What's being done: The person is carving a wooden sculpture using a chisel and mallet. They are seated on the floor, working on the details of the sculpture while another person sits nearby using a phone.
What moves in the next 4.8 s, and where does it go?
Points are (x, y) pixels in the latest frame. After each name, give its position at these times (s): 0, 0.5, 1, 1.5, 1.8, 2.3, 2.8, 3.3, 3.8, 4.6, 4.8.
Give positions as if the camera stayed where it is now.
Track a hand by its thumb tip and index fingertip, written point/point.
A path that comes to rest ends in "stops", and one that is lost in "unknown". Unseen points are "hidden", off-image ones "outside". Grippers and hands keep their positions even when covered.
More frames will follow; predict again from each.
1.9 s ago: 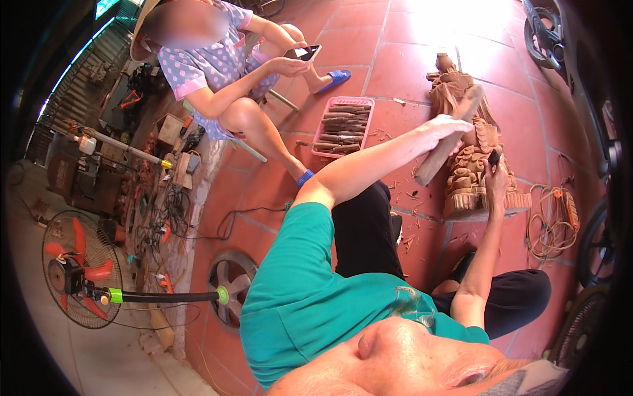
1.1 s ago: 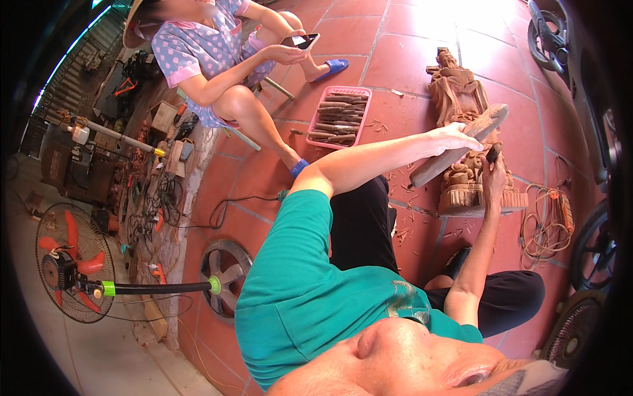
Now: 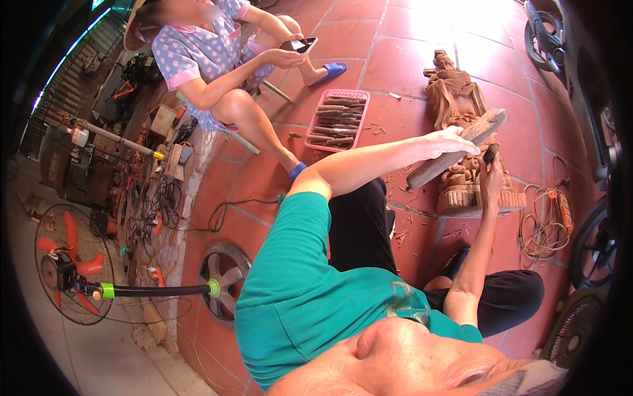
long wooden mallet: (456, 149) (459, 150) (452, 136) (454, 140) (457, 145) (459, 153) (463, 160) (473, 159) (468, 166) stops
dark-handled chisel: (490, 155) (491, 157) (485, 157) (492, 164) (490, 164) (487, 162) (490, 171) (488, 174) (487, 181) stops
left hand: (479, 153)/(470, 145) (480, 155)/(472, 149) (474, 134)/(465, 132) (476, 144)/(467, 137) (477, 154)/(473, 140) (467, 168)/(464, 143) (470, 177)/(469, 150) (478, 177)/(478, 146) (465, 183)/(470, 153) stops
right hand: (480, 156)/(493, 150) (481, 159)/(492, 153) (477, 159)/(490, 148) (484, 160)/(488, 160) (482, 161)/(489, 161) (478, 161)/(487, 160) (480, 167)/(489, 163) (480, 172)/(491, 167) (480, 174)/(486, 171) stops

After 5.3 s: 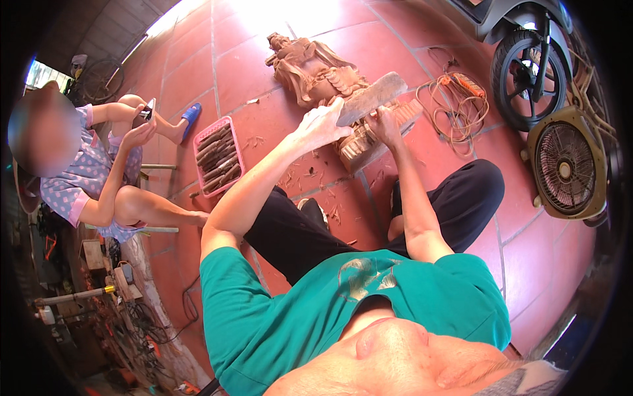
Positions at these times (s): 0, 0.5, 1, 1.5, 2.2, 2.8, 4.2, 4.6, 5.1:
long wooden mallet: (343, 115) (342, 110) (323, 102) (324, 101) (326, 112) (319, 97) (305, 108) (319, 106) (330, 117)
dark-handled chisel: (373, 114) (369, 113) (370, 103) (353, 108) (358, 115) (346, 128) (364, 96) (362, 102) (359, 110)
left hand: (350, 131)/(337, 104) (353, 124)/(339, 101) (336, 116)/(320, 96) (338, 115)/(321, 94) (338, 126)/(323, 104) (335, 110)/(316, 85) (328, 100)/(318, 88) (340, 105)/(329, 94) (346, 119)/(332, 106)
right hand: (362, 113)/(365, 107) (359, 112)/(366, 103) (362, 107)/(364, 102) (348, 115)/(354, 101) (350, 119)/(356, 111) (345, 131)/(344, 120) (363, 107)/(357, 99) (361, 112)/(357, 107) (358, 118)/(351, 112)

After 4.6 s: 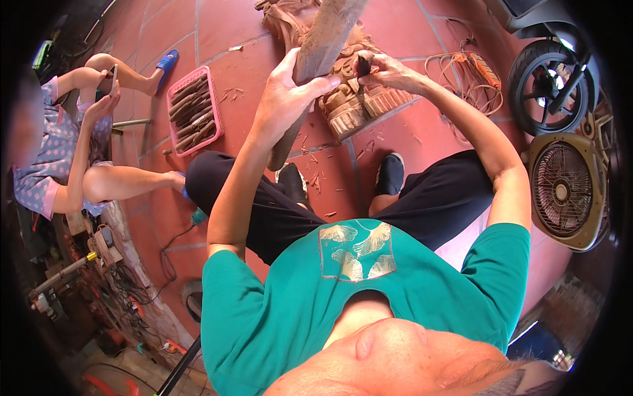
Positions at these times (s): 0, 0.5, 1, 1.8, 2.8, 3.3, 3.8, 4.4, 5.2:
long wooden mallet: (309, 76) (322, 86) (326, 91) (313, 80) (322, 84) (331, 93) (318, 89) (320, 95) (307, 95)
dark-handled chisel: (363, 69) (358, 76) (382, 58) (365, 69) (370, 66) (374, 72) (362, 69) (367, 73) (358, 72)
left hand: (337, 80)/(324, 61) (342, 93)/(326, 72) (347, 101)/(330, 81) (343, 87)/(325, 64) (347, 94)/(328, 72) (351, 104)/(332, 84) (340, 100)/(321, 72) (341, 108)/(320, 86) (330, 102)/(309, 78)
right hand: (360, 80)/(356, 73) (356, 86)/(349, 77) (373, 66)/(370, 59) (361, 79)/(357, 69) (364, 76)/(360, 67) (362, 76)/(357, 67) (357, 81)/(352, 70) (355, 84)/(350, 71) (352, 82)/(350, 71)

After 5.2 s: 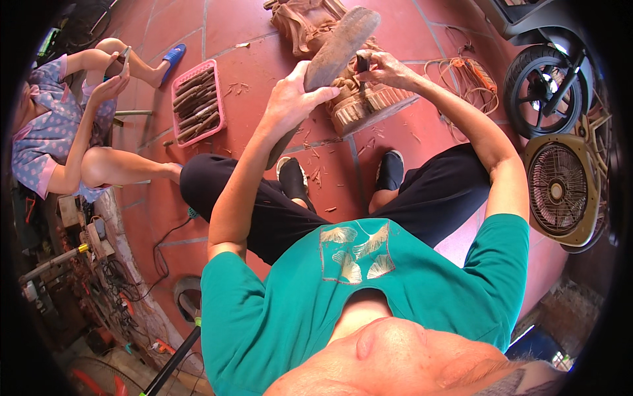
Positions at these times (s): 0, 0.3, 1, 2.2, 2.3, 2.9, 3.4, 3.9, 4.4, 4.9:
long wooden mallet: (315, 83) (312, 80) (317, 91) (322, 94) (321, 94) (302, 85) (297, 85) (297, 85) (313, 101) (306, 107)
dark-handled chisel: (362, 68) (356, 70) (356, 74) (364, 71) (367, 69) (351, 72) (344, 78) (344, 77) (350, 76) (345, 73)
left hand: (338, 90)/(318, 69) (337, 86)/(317, 64) (335, 101)/(317, 85) (337, 104)/(319, 86) (337, 104)/(318, 86) (324, 91)/(305, 73) (321, 89)/(301, 70) (320, 91)/(302, 73) (334, 104)/(318, 92) (326, 102)/(314, 98)
right hand: (357, 77)/(354, 67) (353, 80)/(356, 71) (352, 80)/(350, 71) (357, 79)/(358, 71) (361, 76)/(361, 70) (351, 80)/(351, 70) (344, 89)/(350, 78) (343, 87)/(346, 76) stops

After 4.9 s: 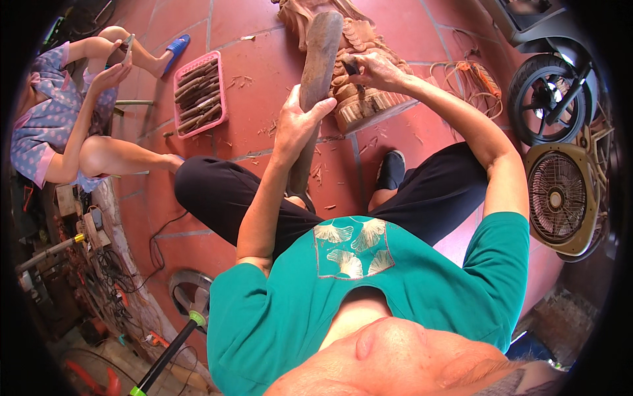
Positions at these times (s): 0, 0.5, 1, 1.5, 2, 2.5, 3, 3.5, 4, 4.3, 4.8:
dark-handled chisel: (352, 70) (345, 78) (346, 74) (353, 70) (352, 77) (363, 63) (347, 77) (343, 80) (357, 62) (345, 72) (341, 77)
left hand: (333, 99)/(321, 94) (333, 104)/(318, 97) (335, 101)/(323, 99) (332, 103)/(320, 97) (338, 109)/(321, 95) (340, 108)/(322, 93) (328, 97)/(308, 80) (333, 99)/(314, 86) (329, 101)/(311, 92) (330, 101)/(313, 89) (332, 101)/(317, 94)
right hand: (350, 80)/(353, 68) (343, 88)/(341, 77) (344, 84)/(352, 72) (348, 79)/(350, 70) (343, 86)/(350, 78) (355, 72)/(354, 69) (345, 89)/(342, 77) (343, 92)/(338, 76) (351, 69)/(355, 68) (341, 82)/(346, 75) (339, 88)/(342, 78)

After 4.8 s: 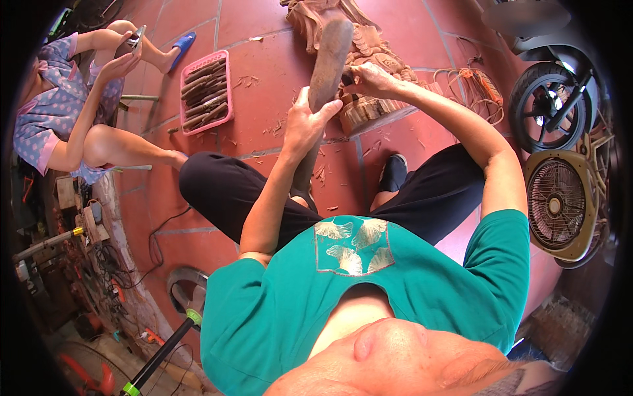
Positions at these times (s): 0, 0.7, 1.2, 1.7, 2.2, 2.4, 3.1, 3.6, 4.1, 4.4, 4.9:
long wooden mallet: (318, 104) (316, 99) (315, 100) (321, 105) (313, 99) (307, 97) (321, 102) stops
dark-handled chisel: (348, 79) (369, 62) (347, 79) (351, 78) (346, 77) (338, 84) (348, 78) stops
left hand: (341, 102)/(325, 95) (337, 97)/(322, 91) (337, 95)/(323, 90) (342, 103)/(328, 96) (334, 95)/(321, 91) (330, 93)/(318, 90) (340, 103)/(322, 97) stops
right hand: (346, 90)/(350, 80) (361, 71)/(364, 69) (347, 96)/(335, 73) (346, 92)/(348, 76) (345, 91)/(335, 70) (342, 96)/(328, 76) (344, 93)/(343, 79) stops

